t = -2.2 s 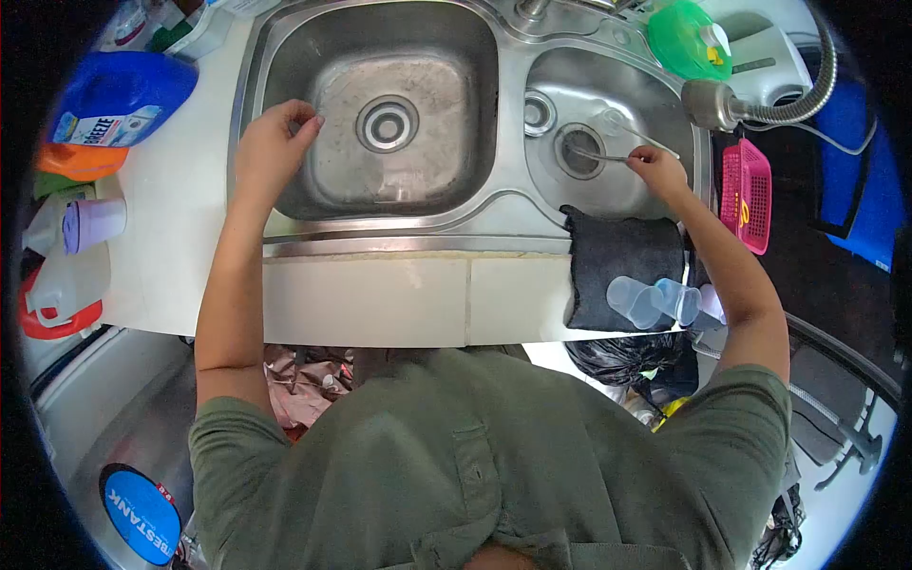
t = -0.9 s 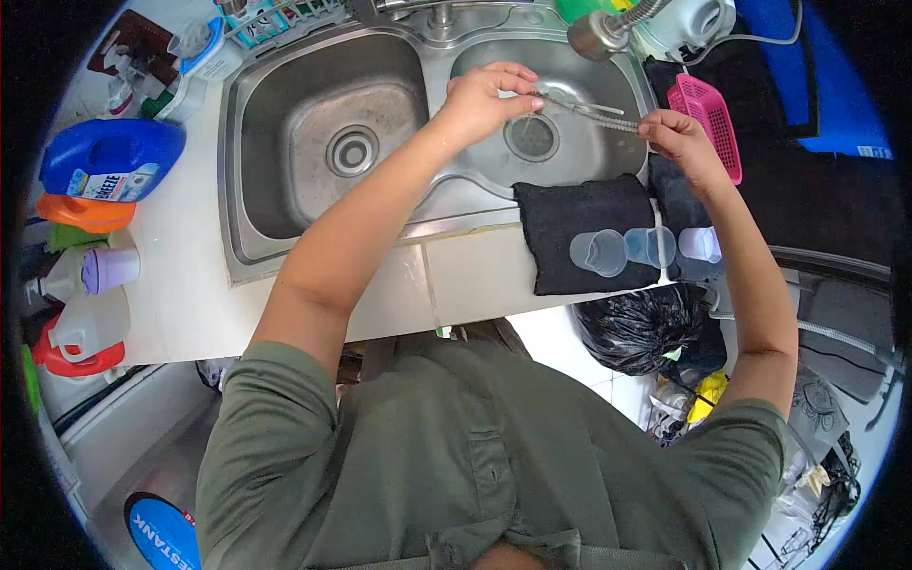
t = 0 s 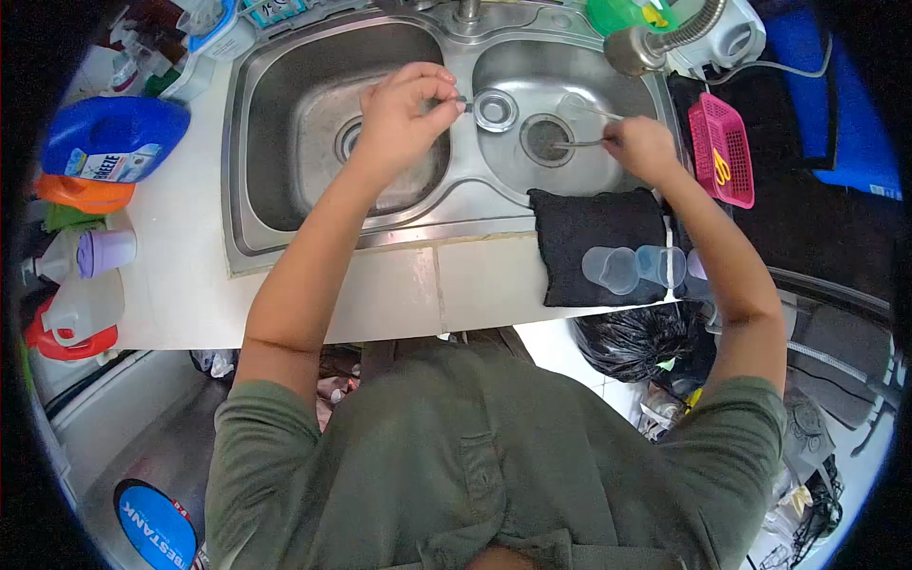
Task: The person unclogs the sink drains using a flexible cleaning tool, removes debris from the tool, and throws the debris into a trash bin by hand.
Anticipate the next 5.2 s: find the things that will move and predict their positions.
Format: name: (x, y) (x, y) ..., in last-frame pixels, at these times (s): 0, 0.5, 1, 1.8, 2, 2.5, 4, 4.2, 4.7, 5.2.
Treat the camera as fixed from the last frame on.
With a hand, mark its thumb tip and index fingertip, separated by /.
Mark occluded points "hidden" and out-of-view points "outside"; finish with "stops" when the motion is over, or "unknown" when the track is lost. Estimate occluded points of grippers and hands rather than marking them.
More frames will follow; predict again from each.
flexible drain brush with teal handle: (584, 144) hidden hidden (580, 119) (594, 114) (563, 142) (554, 140) (555, 145) (549, 146) (571, 126)
small dark clump of debris: (465, 103) (400, 125) (364, 129) (457, 97) (500, 93) (474, 112) (377, 115) (394, 108) (409, 108) (456, 100)
left hand: (452, 107)/(451, 101) (390, 129)/(387, 125) (350, 136)/(349, 131) (454, 104)/(449, 97) (498, 99)/(490, 92) (471, 121)/(467, 115) (376, 124)/(374, 120) (391, 119)/(390, 114) (406, 119)/(402, 114) (454, 108)/(448, 103)
right hand: (609, 144)/(612, 140) (550, 144)/(552, 146) (550, 139)/(553, 134) (612, 125)/(618, 133) (636, 122)/(638, 131) (586, 138)/(589, 139) (551, 145)/(560, 144) (556, 144)/(568, 147) (558, 146)/(564, 144) (612, 130)/(620, 137)

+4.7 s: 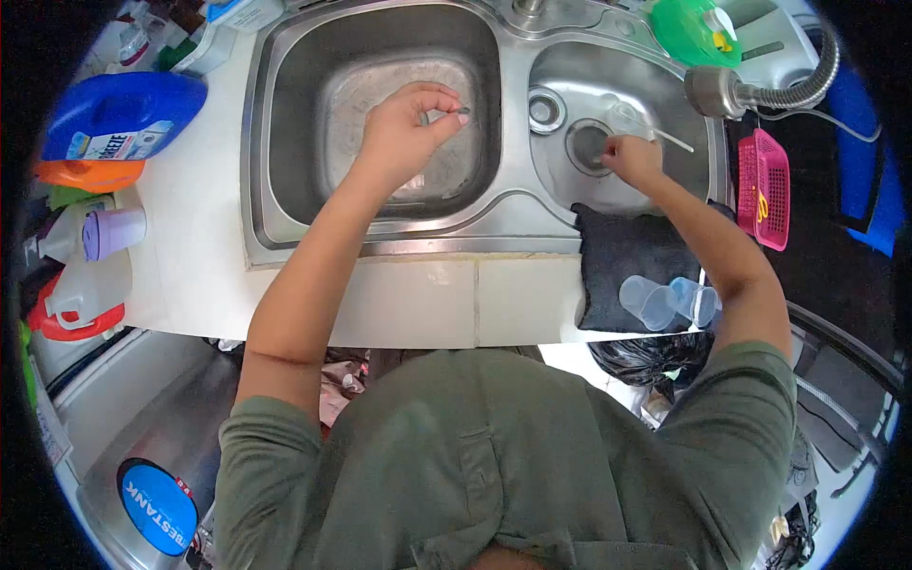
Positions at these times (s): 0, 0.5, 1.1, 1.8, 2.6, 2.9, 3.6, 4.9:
flexible drain brush with teal handle: (597, 158) (629, 149) (688, 184) (670, 165) (652, 147) (645, 150) (627, 156) hidden
small dark clump of debris: (465, 110) (517, 107) (517, 100) hidden hidden hidden hidden hidden
left hand: (461, 122)/(456, 116) (515, 116)/(507, 108) (511, 113)/(510, 107) (142, 361)/(141, 362) (169, 343)/(165, 336) (149, 336)/(145, 338) (159, 328)/(153, 326) (233, 314)/(223, 307)
right hand: (606, 160)/(612, 158) (671, 161)/(677, 169) (722, 205)/(728, 210) (670, 145)/(681, 149) (684, 158)/(694, 164) (689, 162)/(700, 166) (662, 161)/(655, 158) (591, 150)/(590, 149)

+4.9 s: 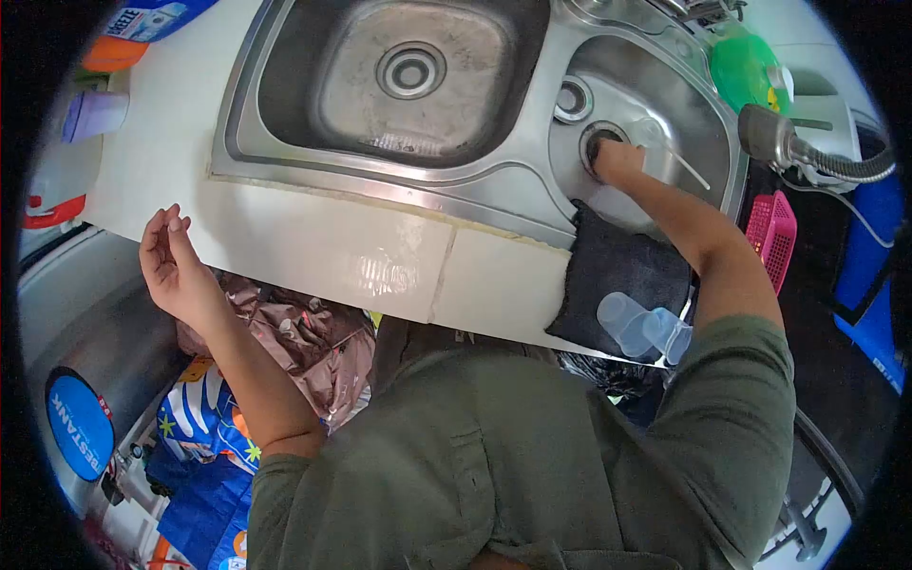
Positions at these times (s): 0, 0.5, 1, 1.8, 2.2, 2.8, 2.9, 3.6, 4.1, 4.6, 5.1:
flexible drain brush with teal handle: hidden (615, 165) (651, 162) (625, 156) (625, 159) hidden hidden hidden hidden hidden hidden
left hand: (172, 220)/(164, 211) (171, 213)/(164, 204) (193, 150)/(187, 137) (193, 184)/(189, 175) (192, 185)/(188, 178) (198, 188)/(194, 181) (196, 193)/(195, 186) (199, 190)/(199, 184) (206, 185)/(207, 179) (187, 215)/(188, 207) (190, 205)/(191, 198)
right hand: (605, 154)/(604, 153) (628, 164)/(631, 158) (681, 175)/(678, 178) (645, 153)/(648, 154) (649, 159)/(649, 163) (602, 149)/(602, 148) (606, 154)/(603, 149) (615, 150)/(610, 141) (615, 162)/(617, 162) (601, 158)/(606, 157) (614, 150)/(616, 151)

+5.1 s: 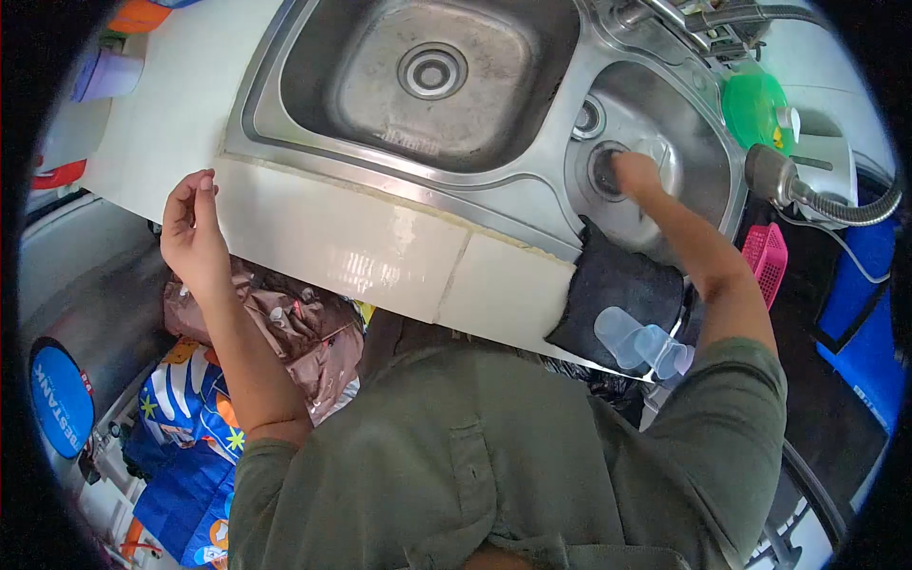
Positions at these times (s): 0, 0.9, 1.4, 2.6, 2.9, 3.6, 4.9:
white-handled utensil with clear head: (660, 158) (653, 176) (672, 171) (678, 150) stops
left hand: (203, 180)/(205, 173) (206, 177)/(208, 171) (214, 165)/(216, 159) (209, 174)/(212, 167) (200, 183)/(203, 176) (199, 180)/(201, 174) (191, 186)/(192, 180)
right hand: (620, 170)/(622, 171) (645, 180)/(662, 179) (686, 185)/(686, 188) (621, 169)/(622, 167) (621, 177)/(623, 178) (621, 178)/(620, 176) (629, 180)/(627, 179)

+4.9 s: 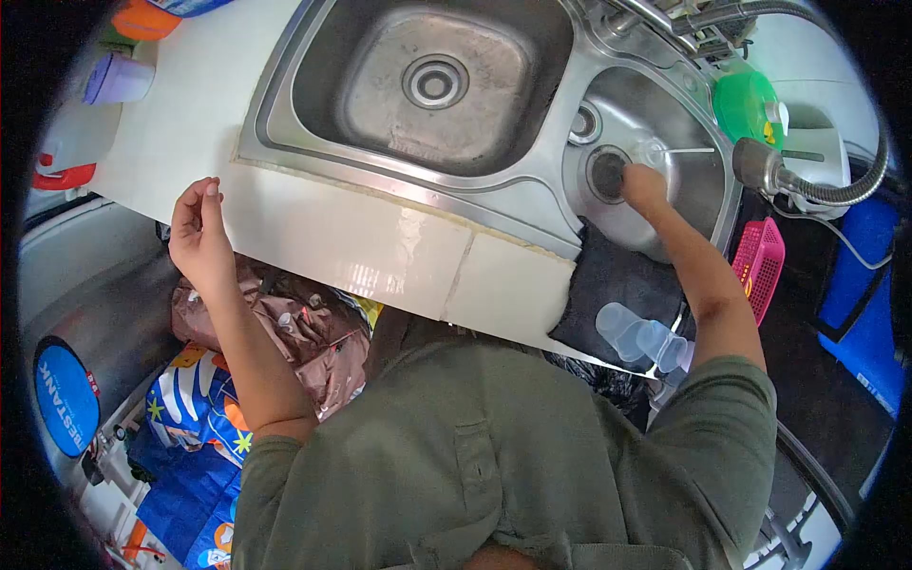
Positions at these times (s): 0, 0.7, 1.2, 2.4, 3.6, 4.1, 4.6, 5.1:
flexible drain brush with teal handle: hidden hidden (615, 173) (697, 216) (721, 299) (723, 297) (728, 284) (738, 299)
left hand: (209, 187)/(209, 181) (209, 190)/(211, 184) (213, 181)/(215, 174) (364, 95)/(359, 78) (702, 183)/(695, 171) (684, 229)/(685, 216) (681, 203)/(683, 191) (673, 187)/(668, 174)
right hand: (626, 182)/(624, 181) (624, 186)/(624, 183) (619, 176)/(623, 174) (725, 242)/(721, 241) (741, 320)/(740, 316) (747, 317)/(743, 313) (755, 321)/(752, 317) (760, 327)/(756, 323)

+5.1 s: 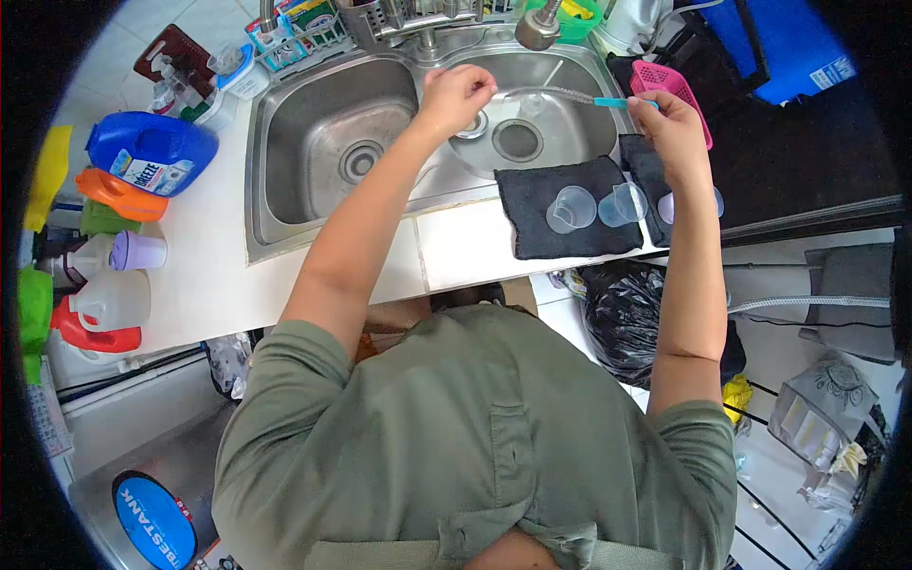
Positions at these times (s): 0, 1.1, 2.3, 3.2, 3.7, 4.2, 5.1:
flexible drain brush with teal handle: (581, 97) (584, 102) (556, 86) (521, 123) (533, 119) (533, 125) (532, 135)
left hand: (496, 91)/(490, 89) (332, 99)/(330, 94) (187, 366)/(186, 364) (176, 327)/(161, 335) (196, 327)/(179, 336) (197, 319)/(180, 328) (199, 332)/(181, 340)
right hand: (630, 99)/(629, 101) (624, 101)/(626, 106) (574, 66)/(592, 71) (536, 110)/(542, 107) (548, 103)/(553, 100) (529, 125)/(531, 125) (540, 118)/(543, 122)

